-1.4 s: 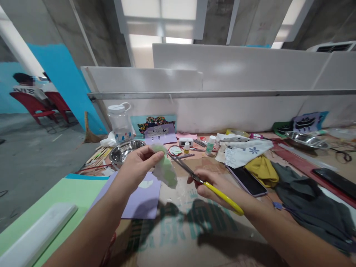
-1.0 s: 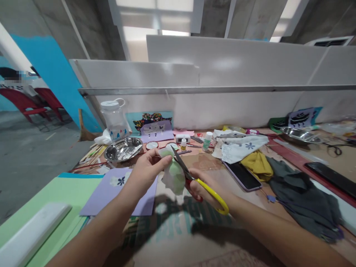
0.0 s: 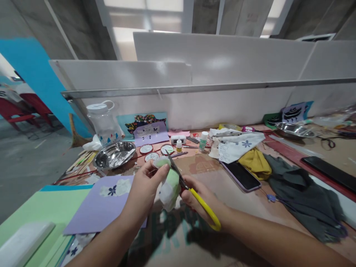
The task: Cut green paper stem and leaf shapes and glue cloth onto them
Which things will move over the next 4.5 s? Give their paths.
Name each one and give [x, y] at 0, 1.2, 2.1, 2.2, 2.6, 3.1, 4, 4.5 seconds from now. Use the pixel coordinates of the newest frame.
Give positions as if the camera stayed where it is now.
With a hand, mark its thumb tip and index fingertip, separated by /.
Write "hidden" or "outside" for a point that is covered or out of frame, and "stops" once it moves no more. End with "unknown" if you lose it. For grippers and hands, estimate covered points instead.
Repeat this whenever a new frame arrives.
right hand: [181, 194]/[174, 192] [179, 196]/[172, 191] [176, 199]/[171, 191] [176, 198]/[171, 190] [177, 199]/[171, 191] [182, 196]/[173, 190] [185, 204]/[172, 193] [184, 204]/[172, 193]

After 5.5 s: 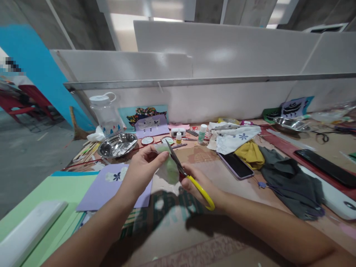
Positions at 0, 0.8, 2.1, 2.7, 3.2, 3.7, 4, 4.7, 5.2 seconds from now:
green paper leaf with white cloth: [169, 166] [171, 171] [170, 171] [161, 166] [163, 165] [162, 165] [162, 165] [161, 165] [158, 164]
left hand: [169, 152]/[168, 153] [169, 154]/[166, 156] [172, 154]/[168, 154] [166, 151]/[161, 157] [169, 154]/[161, 161] [166, 153]/[159, 161] [164, 151]/[158, 160] [164, 150]/[157, 159] [163, 150]/[156, 157]
right hand: [182, 184]/[174, 177] [183, 185]/[172, 176] [181, 186]/[172, 178] [182, 186]/[173, 178] [182, 186]/[174, 179] [181, 187]/[173, 179] [180, 188]/[173, 181] [176, 189]/[173, 181] [172, 189]/[173, 181]

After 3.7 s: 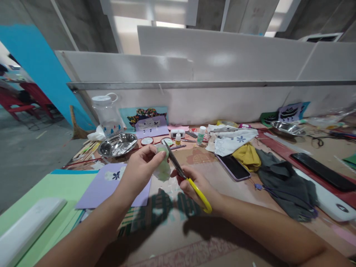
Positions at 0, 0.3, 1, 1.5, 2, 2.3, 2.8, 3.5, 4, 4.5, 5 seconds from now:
scissors with red and yellow handles: [185, 177] [185, 178] [184, 178] [184, 178] [183, 178] [183, 178] [180, 187] [178, 183] [175, 184] stops
green paper leaf with white cloth: [162, 164] [161, 164] [161, 163] [158, 163] [150, 159] [150, 159] [150, 157] [132, 145] [130, 145] [131, 145] [134, 144]
small glue bottle with yellow label: [178, 139] [178, 139] [178, 139] [178, 139] [178, 139] [178, 139] [178, 139] [178, 139] [177, 139] [189, 139] [191, 139]
left hand: [166, 152]/[158, 160] [164, 150]/[157, 159] [164, 149]/[156, 157] [163, 149]/[156, 156] [159, 144]/[155, 152] [159, 145]/[156, 153] [156, 143]/[151, 148] [138, 131]/[132, 135] [132, 129]/[127, 132] [134, 129]/[128, 133] [136, 131]/[132, 134]
right hand: [179, 185]/[172, 178] [178, 186]/[172, 179] [175, 186]/[172, 180] [170, 187]/[171, 180] [176, 183]/[171, 177] [174, 183]/[171, 178] [168, 198]/[167, 186] [183, 189]/[176, 184] [175, 137]/[179, 132] [186, 140]/[190, 138] [189, 145]/[193, 141]

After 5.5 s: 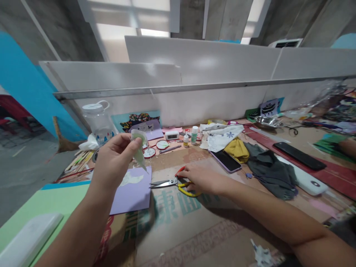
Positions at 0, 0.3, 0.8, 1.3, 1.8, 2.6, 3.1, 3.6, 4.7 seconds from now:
scissors with red and yellow handles: [177, 182] [179, 180] [185, 162] [187, 167] [185, 168] stops
green paper leaf with white cloth: [139, 151] [145, 155] [151, 154] [150, 155] [153, 156] [157, 162] [157, 164] [157, 163] [153, 161]
left hand: [140, 139]/[135, 143] [149, 141]/[146, 147] [152, 143]/[149, 148] [154, 144]/[150, 147] [155, 144]/[151, 148] [162, 153]/[154, 157] [160, 153]/[153, 158] [161, 154]/[153, 157] [159, 149]/[157, 153]
right hand: [187, 189]/[177, 177] [187, 186]/[178, 178] [177, 171]/[173, 167] [174, 180]/[169, 173] [178, 179]/[173, 179] [174, 182]/[172, 180] stops

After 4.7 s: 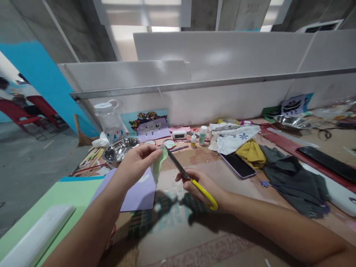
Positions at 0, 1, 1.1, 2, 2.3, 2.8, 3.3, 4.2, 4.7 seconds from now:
left hand: [164, 151]/[162, 155] [164, 157]/[159, 160] [164, 158]/[159, 161] [164, 159]/[158, 163] [163, 158]/[158, 162] [162, 160]/[155, 163] [161, 154]/[156, 160] [164, 160]/[158, 164] [165, 161]/[158, 164]
right hand: [177, 186]/[178, 183] [178, 187]/[177, 185] [177, 188]/[176, 186] [177, 190]/[177, 187] [176, 191]/[176, 188] [176, 194]/[177, 189] [180, 187]/[176, 185] stops

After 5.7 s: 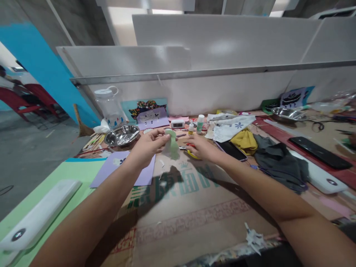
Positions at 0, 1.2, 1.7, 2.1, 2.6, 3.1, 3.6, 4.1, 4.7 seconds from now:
green paper leaf with white cloth: [172, 144] [182, 171] [182, 172] [182, 168] [183, 168] [182, 169] [178, 166] [176, 164] [179, 159]
left hand: [174, 136]/[169, 137] [185, 179]/[182, 171] [182, 172]/[182, 175] [183, 174]/[181, 172] [183, 174]/[182, 175] [182, 173]/[183, 170] [171, 165]/[170, 166] [170, 161]/[170, 161] [169, 161]/[169, 152]
right hand: [187, 147]/[183, 146] [185, 172]/[184, 172] [185, 173]/[184, 172] [186, 168]/[186, 170] [187, 171]/[186, 172] [185, 169]/[187, 171] [186, 163]/[188, 165] [186, 160]/[188, 163] [190, 157]/[190, 157]

